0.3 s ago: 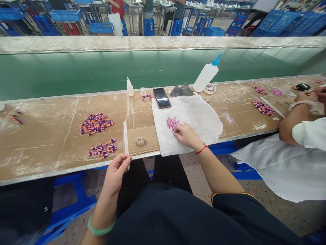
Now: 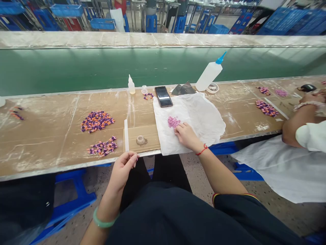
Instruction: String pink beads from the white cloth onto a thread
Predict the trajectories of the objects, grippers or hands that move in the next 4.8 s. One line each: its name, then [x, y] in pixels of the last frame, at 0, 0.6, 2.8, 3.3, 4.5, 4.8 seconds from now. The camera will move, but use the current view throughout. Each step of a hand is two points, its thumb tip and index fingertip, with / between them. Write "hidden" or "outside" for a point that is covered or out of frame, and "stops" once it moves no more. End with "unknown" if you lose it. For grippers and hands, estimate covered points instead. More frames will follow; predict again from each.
small purple and orange piece: [137, 157] hidden hidden hidden [120, 161] [120, 160]
left hand: [138, 154]/[138, 158] [164, 149]/[166, 152] [133, 170]/[131, 176] [124, 177]/[124, 185] [120, 157]/[118, 159] [122, 159]/[120, 160]
right hand: [176, 132]/[175, 135] [169, 146]/[169, 152] [140, 174]/[140, 167] [134, 174]/[138, 183] [148, 138]/[149, 140] [146, 138]/[147, 140]

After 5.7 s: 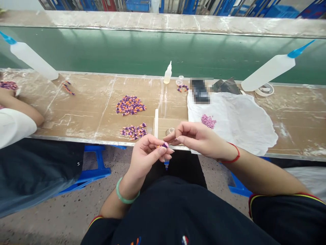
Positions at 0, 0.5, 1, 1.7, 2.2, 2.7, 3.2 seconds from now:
small purple and orange piece: [165, 145] [174, 153] [175, 158] [175, 155] [174, 146] [148, 133] hidden
tiny pink bead: [176, 140] [179, 152] [178, 157] [177, 154] [177, 145] [151, 132] hidden
left hand: [168, 147]/[161, 147] [177, 158]/[169, 155] [179, 162]/[172, 159] [179, 158]/[173, 158] [177, 148]/[174, 146] [148, 133]/[149, 133] [129, 116]/[130, 117]
right hand: [175, 141]/[182, 142] [182, 154]/[186, 158] [184, 156]/[191, 165] [181, 155]/[187, 162] [198, 137]/[195, 139] [206, 130]/[202, 132] [205, 131]/[202, 133]

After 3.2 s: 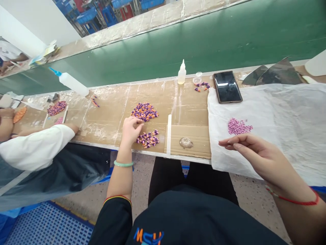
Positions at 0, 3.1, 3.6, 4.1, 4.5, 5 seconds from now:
small purple and orange piece: hidden hidden [181, 175] [180, 174] [188, 177] [203, 183]
left hand: [142, 124]/[143, 124] [176, 186]/[170, 179] [185, 175]/[176, 174] [184, 171]/[177, 173] [200, 169]/[193, 168] [234, 183]/[238, 158]

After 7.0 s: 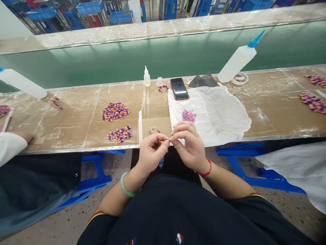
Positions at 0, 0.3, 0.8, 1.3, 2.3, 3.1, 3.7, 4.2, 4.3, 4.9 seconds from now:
tiny pink bead: [170, 140] [169, 139] [171, 139] [170, 142] hidden [148, 139] [148, 146] stops
left hand: [171, 140]/[170, 145] [172, 140]/[168, 145] [171, 140]/[168, 144] [167, 144]/[167, 148] [145, 144]/[142, 145] [143, 144]/[141, 143] [145, 150]/[142, 149] stops
right hand: [173, 138]/[172, 143] [173, 138]/[171, 143] [174, 138]/[173, 142] [173, 142]/[176, 147] [158, 129]/[160, 131] [146, 140]/[150, 141] [151, 145]/[150, 150] [151, 148]/[151, 153] [151, 147]/[152, 155] [148, 147]/[150, 155]

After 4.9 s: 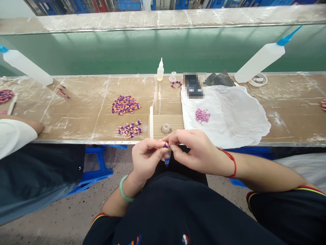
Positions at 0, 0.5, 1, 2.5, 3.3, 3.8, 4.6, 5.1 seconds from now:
small purple and orange piece: [166, 145] [164, 137] hidden hidden hidden hidden hidden hidden
tiny pink bead: [168, 144] [167, 135] hidden hidden hidden hidden hidden hidden
left hand: [170, 149]/[165, 147] [166, 137]/[165, 136] [130, 117]/[131, 117] [137, 113]/[136, 114] [166, 141]/[164, 144] [193, 140]/[192, 135] [191, 144]/[187, 143] [188, 139]/[183, 143]
right hand: [172, 145]/[174, 154] [187, 125]/[184, 127] [200, 119]/[196, 123] [217, 123]/[212, 122] [203, 123]/[201, 126] [204, 124]/[206, 128] [196, 141]/[190, 145] [187, 138]/[186, 142]

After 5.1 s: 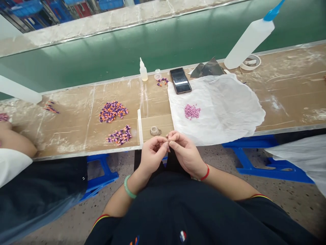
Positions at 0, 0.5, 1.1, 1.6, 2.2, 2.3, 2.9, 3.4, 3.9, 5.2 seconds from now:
small purple and orange piece: hidden hidden [153, 145] [148, 146] [141, 146] [143, 146] [145, 150] [143, 150] [143, 148] hidden
tiny pink bead: [169, 142] [167, 142] hidden hidden [147, 141] [146, 143] [146, 148] [145, 149] [146, 146] hidden
left hand: [171, 143]/[168, 146] [169, 145]/[165, 148] [155, 142]/[153, 146] [152, 147]/[148, 146] [144, 150]/[141, 147] [145, 151]/[142, 147] [147, 153]/[145, 150] [145, 153]/[143, 151] [147, 150]/[144, 145] [119, 116]/[119, 117]
right hand: [169, 142]/[171, 145] [171, 143]/[173, 148] [164, 134]/[166, 137] [159, 128]/[160, 129] [144, 144]/[151, 145] [144, 147]/[150, 147] [150, 149]/[151, 153] [149, 150]/[152, 154] [158, 133]/[155, 131] [199, 112]/[198, 114]

